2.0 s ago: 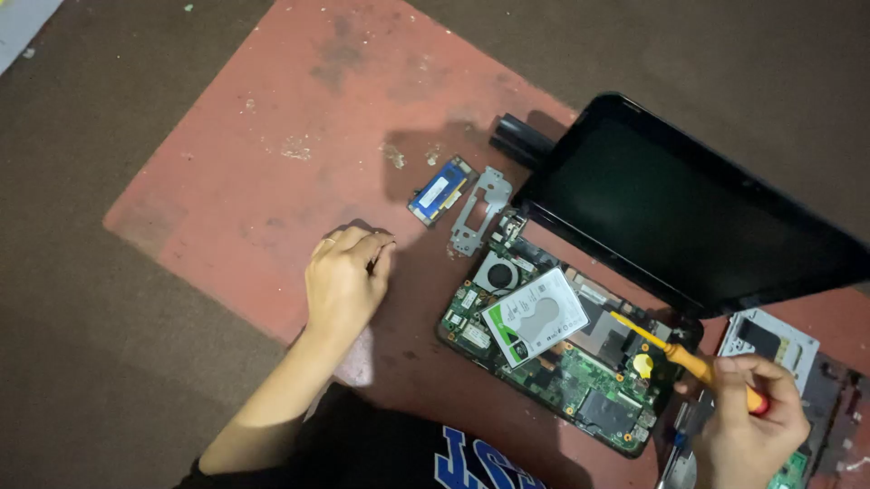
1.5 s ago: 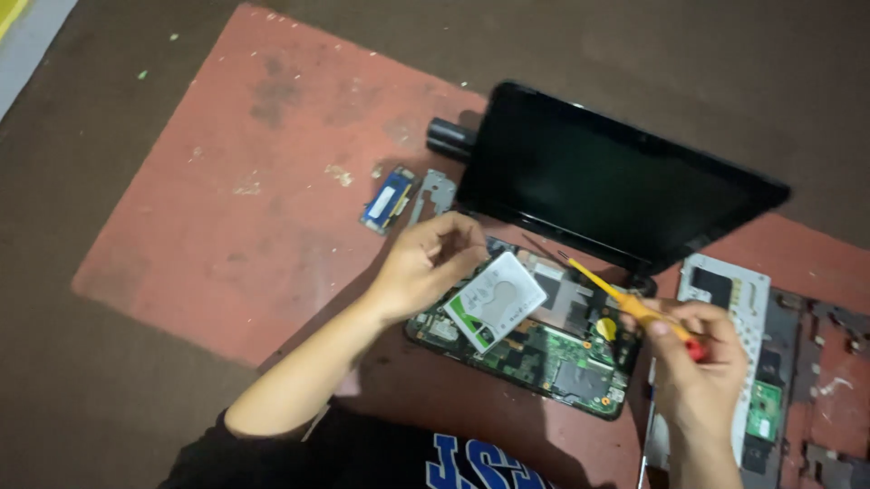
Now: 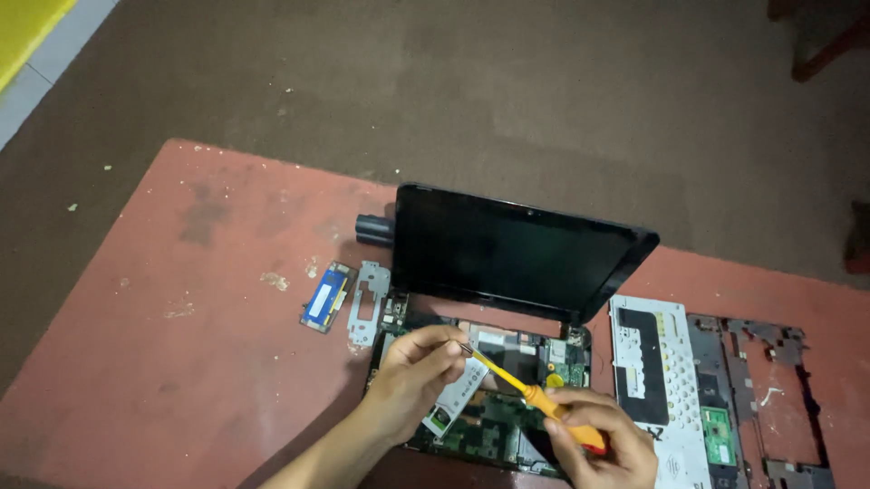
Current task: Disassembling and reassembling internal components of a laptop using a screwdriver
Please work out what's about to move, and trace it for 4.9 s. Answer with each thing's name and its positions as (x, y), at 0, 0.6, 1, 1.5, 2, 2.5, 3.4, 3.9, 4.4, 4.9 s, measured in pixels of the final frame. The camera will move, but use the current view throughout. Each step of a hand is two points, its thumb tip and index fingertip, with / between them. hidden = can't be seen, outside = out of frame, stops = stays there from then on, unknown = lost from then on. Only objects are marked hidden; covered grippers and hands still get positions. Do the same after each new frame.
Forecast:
yellow screwdriver with red cap: (541, 399) (539, 400) (568, 384) (585, 369) (588, 364) (588, 366) (564, 371) (564, 388) stops
hard drive in silver caddy: (455, 394) (455, 394) (455, 394) (441, 380) (470, 381) (448, 334) (463, 339) (469, 342) stops
tiny screw: (464, 348) (458, 356) (485, 337) (506, 317) (508, 312) hidden hidden hidden hidden hidden
left hand: (457, 349)/(465, 338) (468, 370)/(475, 327) (445, 417)/(389, 368) (435, 425)/(375, 403) (426, 385)/(427, 400) (436, 333)/(454, 318) (430, 341)/(464, 334) (436, 345)/(470, 342) (433, 347)/(472, 343) (434, 352)/(474, 345)
right hand: (546, 420)/(558, 418) (562, 419)/(570, 408) (593, 401)/(601, 390) (609, 388)/(617, 378) (614, 385)/(627, 366) (607, 386)/(629, 363) (579, 393)/(596, 360) (579, 424)/(603, 386) (607, 410)/(624, 371) (628, 410)/(634, 362)

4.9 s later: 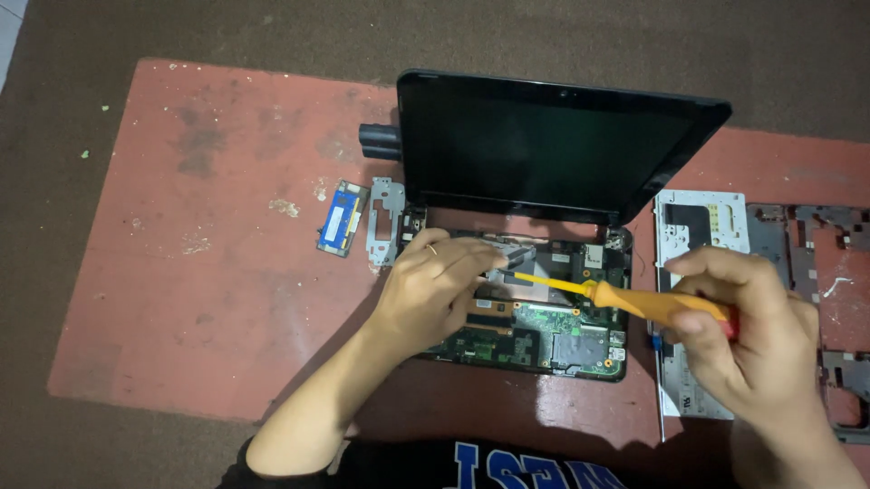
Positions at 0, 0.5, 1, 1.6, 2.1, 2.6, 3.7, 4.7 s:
yellow screwdriver with red cap: (609, 295) (605, 291) (604, 291) (608, 298) (606, 285) (619, 302) (658, 278) hidden
hard drive in silver caddy: (498, 257) (497, 254) (498, 254) (501, 256) (498, 258) (504, 258) (508, 263) (526, 372)
left hand: (457, 270)/(500, 260) (455, 266)/(497, 257) (455, 267)/(494, 255) (455, 271)/(499, 260) (457, 274)/(498, 258) (463, 280)/(507, 267) (480, 282)/(518, 274) (493, 336)/(508, 334)
right hand: (680, 318)/(687, 265) (710, 329)/(704, 259) (691, 335)/(697, 245) (663, 337)/(720, 303) (647, 321)/(676, 277) (656, 337)/(680, 310) (693, 264)/(696, 248) (604, 366)/(576, 296)

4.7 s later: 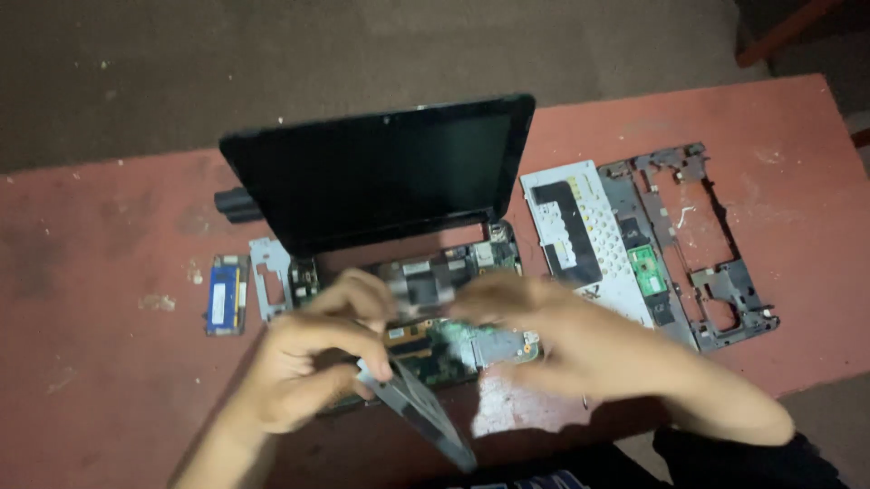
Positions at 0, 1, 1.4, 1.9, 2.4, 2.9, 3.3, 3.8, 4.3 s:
hard drive in silver caddy: (415, 407) (401, 392) (433, 294) (430, 289) (434, 292) (433, 290) (426, 286) (431, 288) (435, 289)
left hand: (379, 381)/(389, 375) (395, 327)/(438, 322) (367, 346)/(369, 320) (366, 341)/(366, 311) (370, 344)/(373, 301) stops
right hand: (483, 375)/(446, 314) (419, 368)/(410, 368) (440, 280)/(450, 287) (437, 276)/(450, 297) (439, 282)/(452, 296) (436, 281)/(448, 292) (431, 280)/(452, 303) (446, 283)/(464, 295) (456, 279)/(465, 287)

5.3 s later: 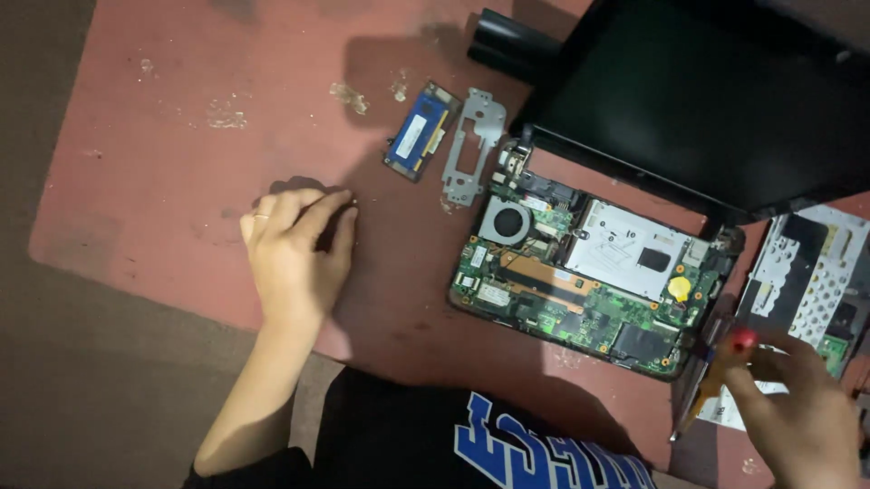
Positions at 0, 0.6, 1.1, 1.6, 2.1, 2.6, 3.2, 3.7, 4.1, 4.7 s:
yellow screwdriver with red cap: (716, 376) (801, 368) (860, 487) outside outside (810, 435) (800, 443) (824, 407) (810, 354) (781, 326)
tiny screw: hidden hidden (740, 374) (731, 361) (705, 337) (693, 319) (692, 327) (703, 316) (729, 307) hidden
left hand: (349, 207)/(348, 196) (550, 283)/(555, 279) (718, 361)/(741, 363) (717, 355)/(735, 356) (696, 336)/(708, 334) (685, 317)/(698, 314) (678, 322)/(695, 320) (697, 344)/(707, 278) (637, 320)/(658, 295) (636, 316)/(654, 295)
right hand: (720, 349)/(751, 341) (827, 370)/outside outside outside outside (827, 449)/outside (831, 454)/(858, 470) (837, 423)/outside (797, 352)/outside (805, 383)/(821, 316)

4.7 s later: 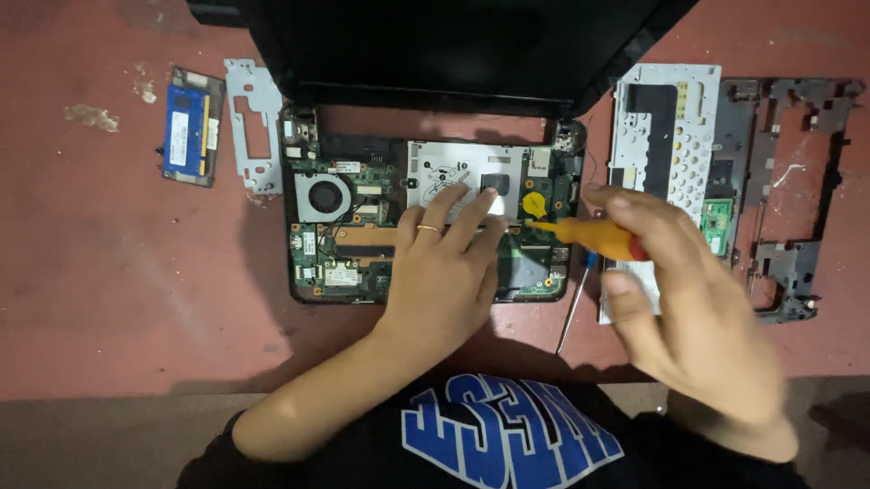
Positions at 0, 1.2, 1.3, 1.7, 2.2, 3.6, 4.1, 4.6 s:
yellow screwdriver with red cap: (576, 231) (595, 230) (593, 234) (603, 236) (613, 248) (578, 235) (621, 220) (612, 216)
left hand: (489, 254)/(498, 225) (536, 230)/(572, 221) (570, 234)/(572, 227) (569, 255)/(577, 241) (585, 301)/(601, 231) (192, 279)/(171, 245) (157, 229)/(151, 226) (173, 218)/(195, 216)
right hand: (613, 285)/(619, 205) (550, 257)/(649, 131) (611, 278)/(594, 208) (550, 248)/(644, 255) (587, 257)/(657, 265) (605, 257)/(606, 227) (619, 211)/(663, 212) (633, 206)/(642, 189)

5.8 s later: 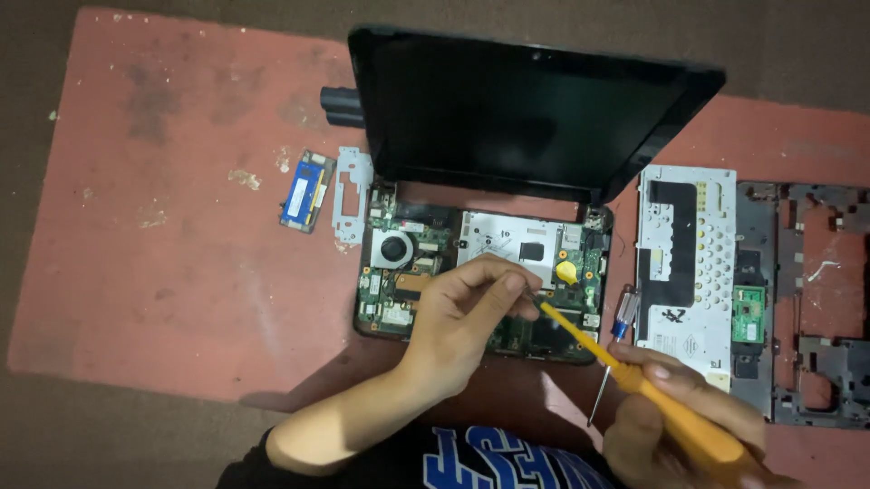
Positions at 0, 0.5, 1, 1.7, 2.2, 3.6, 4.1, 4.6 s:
yellow screwdriver with red cap: (627, 376) (622, 375) (611, 361) (596, 368) (588, 373) (601, 209) (607, 201) (607, 215)
tiny screw: (529, 289) (526, 285) (519, 275) (514, 268) (514, 264) hidden hidden hidden
left hand: (516, 281)/(535, 283) (512, 275)/(530, 278) (505, 269)/(524, 269) (505, 264)/(526, 262) (508, 263)/(523, 263) (546, 298)/(537, 253) (596, 217)/(593, 202) (610, 265)/(631, 172)
right hand: (659, 391)/(617, 369) (662, 419)/(626, 379) (609, 369)/(639, 351) (602, 410)/(604, 352) (587, 377)/(602, 371) (647, 226)/(642, 179) (562, 200)/(686, 241) (628, 179)/(698, 221)

